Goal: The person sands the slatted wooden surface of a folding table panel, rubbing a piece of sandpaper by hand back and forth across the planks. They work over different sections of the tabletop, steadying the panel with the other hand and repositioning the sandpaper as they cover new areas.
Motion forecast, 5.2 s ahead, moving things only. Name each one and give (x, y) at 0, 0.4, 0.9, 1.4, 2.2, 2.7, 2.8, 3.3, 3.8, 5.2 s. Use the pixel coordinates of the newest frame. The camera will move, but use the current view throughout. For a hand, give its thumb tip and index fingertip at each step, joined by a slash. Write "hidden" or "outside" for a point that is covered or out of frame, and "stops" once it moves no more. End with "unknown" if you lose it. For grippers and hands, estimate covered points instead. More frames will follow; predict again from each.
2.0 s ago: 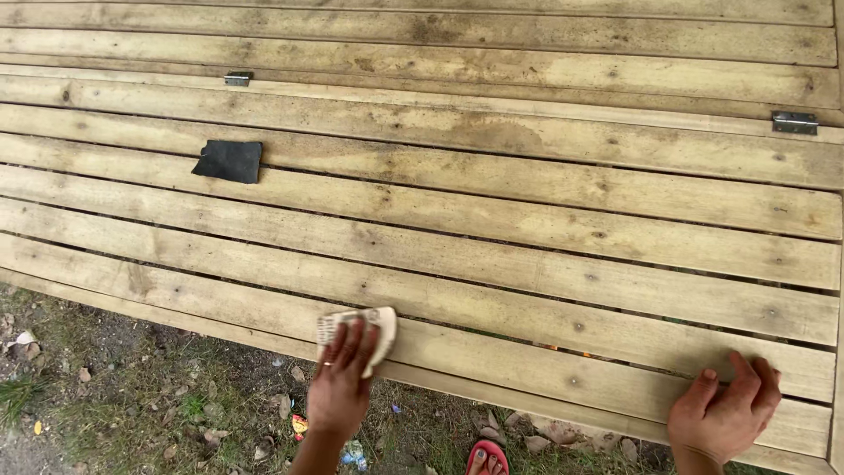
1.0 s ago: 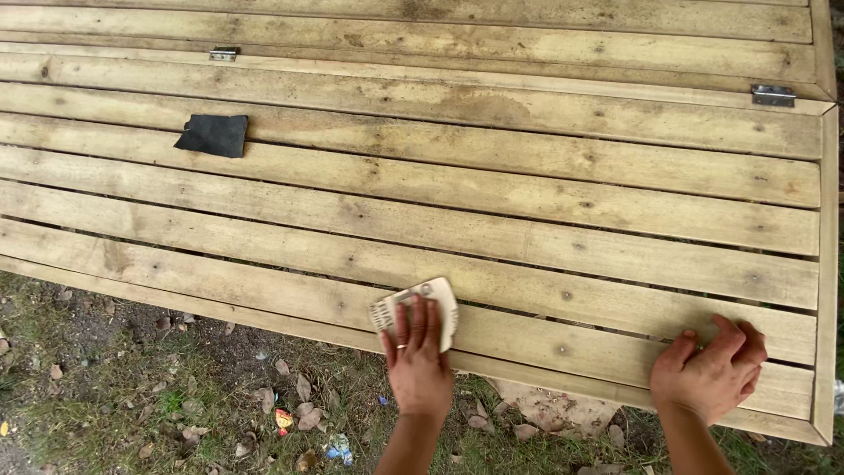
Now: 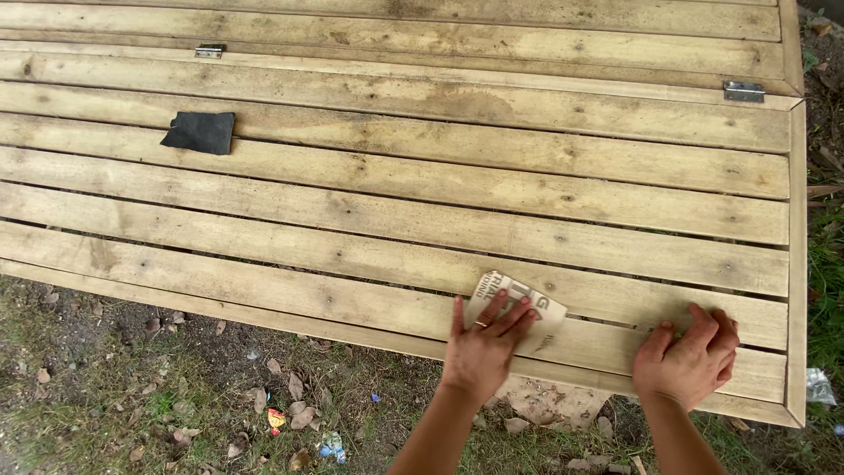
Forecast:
maroon sandpaper with printed beige backing: (516, 314) (412, 304) (286, 292) (539, 352) (537, 351) outside (789, 399) (686, 345) (678, 350) (661, 402)
left hand: (503, 327)/(531, 304) (429, 315)/(434, 282) (312, 311)/(323, 283) (532, 369)/(552, 346) (551, 379)/(558, 329) outside (823, 382)/(817, 373) (675, 309)/(680, 286) (670, 337)/(666, 289) (603, 354)/(624, 356)
right hand: (669, 319)/(697, 302) (657, 316)/(690, 302) (669, 319)/(693, 306) (673, 334)/(698, 305) (679, 342)/(693, 317) outside/(799, 379) (821, 371)/(772, 357) (638, 323)/(605, 303) (684, 299)/(631, 282) (731, 378)/(671, 358)

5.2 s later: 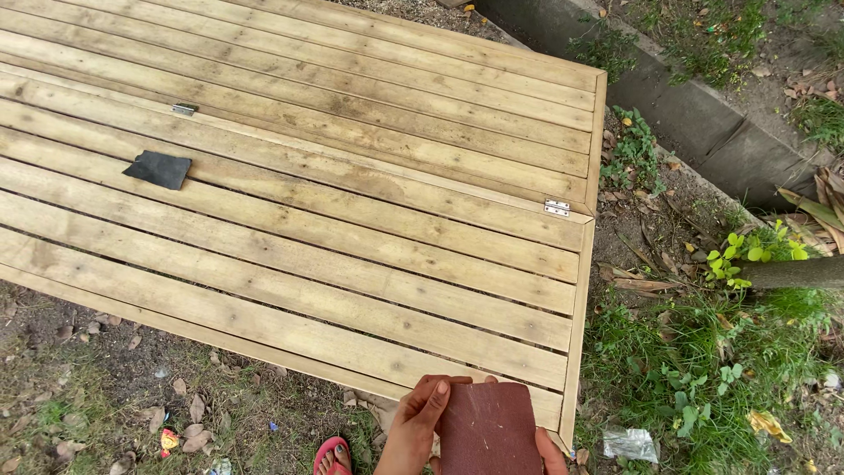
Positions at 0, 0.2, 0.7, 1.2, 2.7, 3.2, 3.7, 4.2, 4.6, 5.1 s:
maroon sandpaper with printed beige backing: (488, 430) (484, 445) (494, 447) (491, 417) (456, 334) (289, 263) (438, 324) (406, 302) (288, 252) (367, 285)
left hand: (443, 385)/(463, 389) (445, 412)/(456, 409) (452, 418)/(458, 409) (397, 373)/(389, 362) (277, 328)/(245, 318) (284, 325)/(249, 314) (288, 321)/(255, 310) stops
right hand: (541, 416)/(512, 400) (532, 427)/(501, 406) (532, 427)/(520, 405) (490, 407)/(500, 379) (429, 364)/(417, 337) (270, 291)/(259, 271) (419, 346)/(402, 331) (391, 335)/(371, 315) (277, 287)/(263, 270) (348, 315)/(334, 295)

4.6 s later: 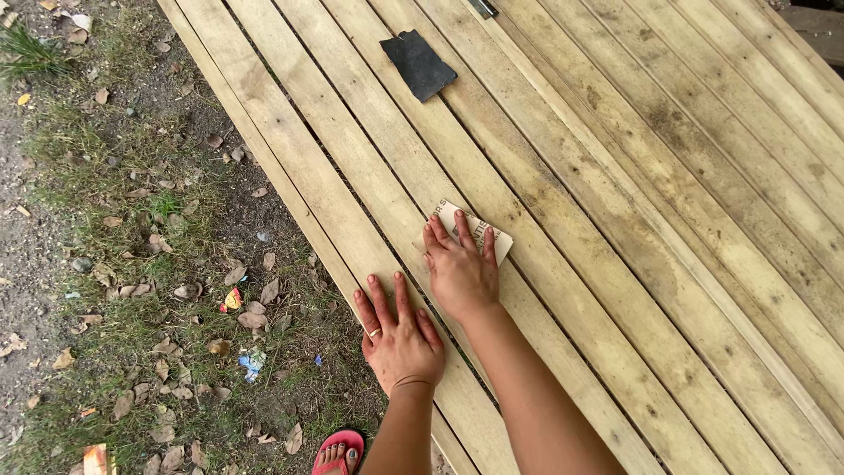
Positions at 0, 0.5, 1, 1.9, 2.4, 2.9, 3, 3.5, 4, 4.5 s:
maroon sandpaper with printed beige backing: (468, 240) (518, 333) (558, 427) (459, 251) (544, 385) (581, 419) (587, 431) (565, 434) (549, 438) (540, 437)
left hand: (419, 311)/(395, 272) (419, 313)/(396, 275) (414, 315)/(397, 275) (409, 318)/(383, 276) (408, 321)/(382, 276) (402, 311)/(378, 270) (401, 310)/(377, 271) (389, 309)/(362, 274) (376, 311)/(345, 279) (423, 307)/(388, 268)
right hand: (433, 270)/(429, 239) (477, 348)/(473, 312) (512, 440)/(501, 400) (429, 285)/(422, 257) (502, 407)/(499, 363) (530, 417)/(537, 371) (544, 441)/(553, 394) (521, 453)/(540, 391) (503, 458)/(523, 394) (494, 445)/(519, 396)

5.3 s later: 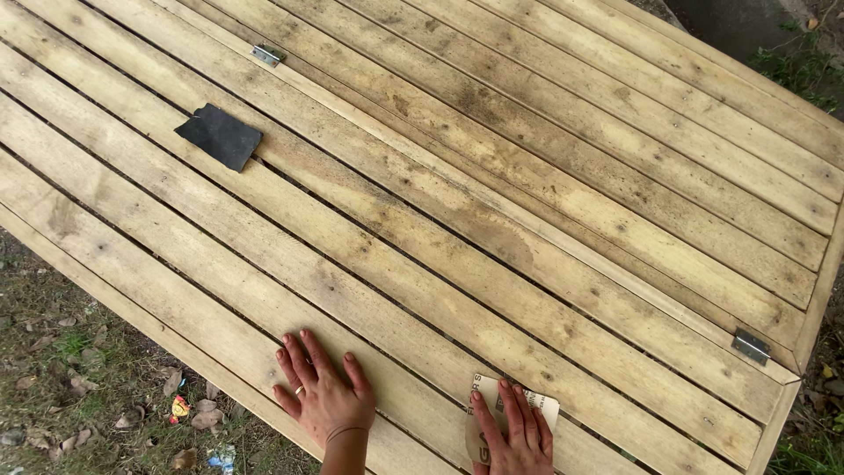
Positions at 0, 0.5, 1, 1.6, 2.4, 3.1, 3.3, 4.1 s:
maroon sandpaper with printed beige backing: (512, 418) (390, 302) (536, 416) (533, 408) (598, 444) (437, 342) (417, 307) (426, 311)
left hand: (345, 354)/(300, 331) (348, 352)/(313, 323) (348, 348)/(315, 317) stops
right hand: (475, 439)/(476, 397) (361, 324)/(354, 289) (492, 430)/(481, 388) (496, 428)/(483, 388) (553, 447)/(534, 403) (420, 382)/(392, 338) (419, 326)/(408, 300) (438, 295)/(435, 312)

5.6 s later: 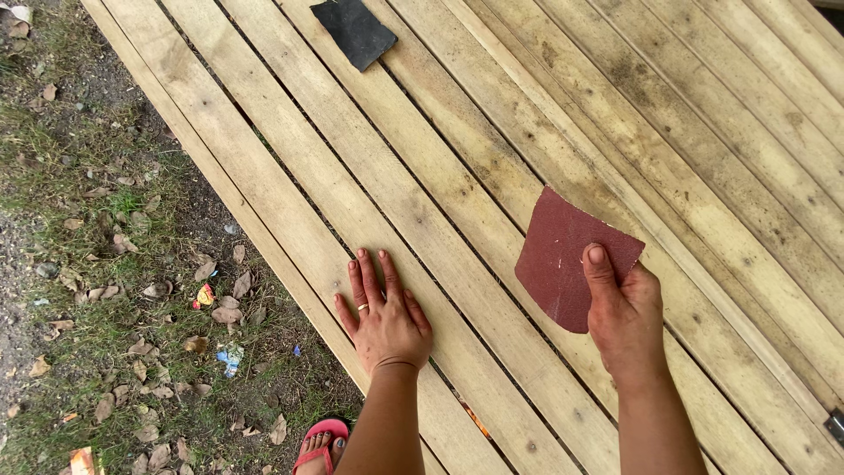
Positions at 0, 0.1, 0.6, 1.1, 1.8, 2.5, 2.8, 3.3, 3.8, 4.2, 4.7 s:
maroon sandpaper with printed beige backing: (575, 260) (581, 267) (581, 344) (570, 378) (530, 314) (577, 393) (449, 205) (547, 342) (538, 379) (444, 270) outside
right hand: (594, 250)/(577, 272) (591, 261)/(576, 272) (548, 370)/(545, 324) (542, 413)/(536, 362) (491, 346)/(490, 290) (535, 405)/(536, 355) (419, 241)/(422, 197) (510, 370)/(505, 317) (504, 420)/(510, 367) (403, 305)/(418, 259) outside/(610, 470)

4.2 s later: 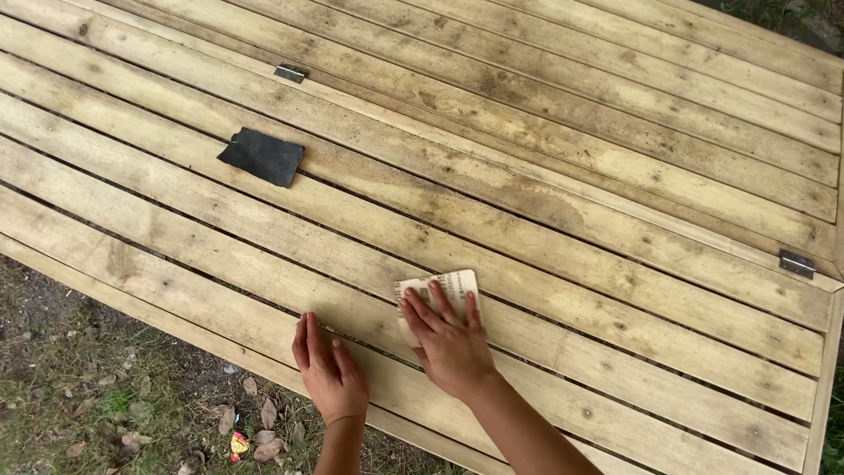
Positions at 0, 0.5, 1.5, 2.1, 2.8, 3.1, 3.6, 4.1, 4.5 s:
maroon sandpaper with printed beige backing: (439, 305) (702, 427) (642, 389) (597, 388) (576, 344) (482, 275) (412, 247) (453, 285) (552, 357)
left hand: (338, 344)/(316, 315) (391, 298)/(372, 260) (389, 303)/(366, 267) (381, 306)/(359, 266) (389, 305)/(365, 268) (387, 304)/(365, 267) (391, 305)/(368, 269) (397, 309)/(371, 272) (397, 310)/(373, 273)
right hand: (421, 353)/(413, 307) (648, 435)/(658, 392) (590, 370)/(588, 339) (566, 390)/(629, 370) (524, 332)/(534, 309) (459, 300)/(456, 274) (396, 273)/(390, 247) (428, 311)/(420, 281) (508, 371)/(504, 338)

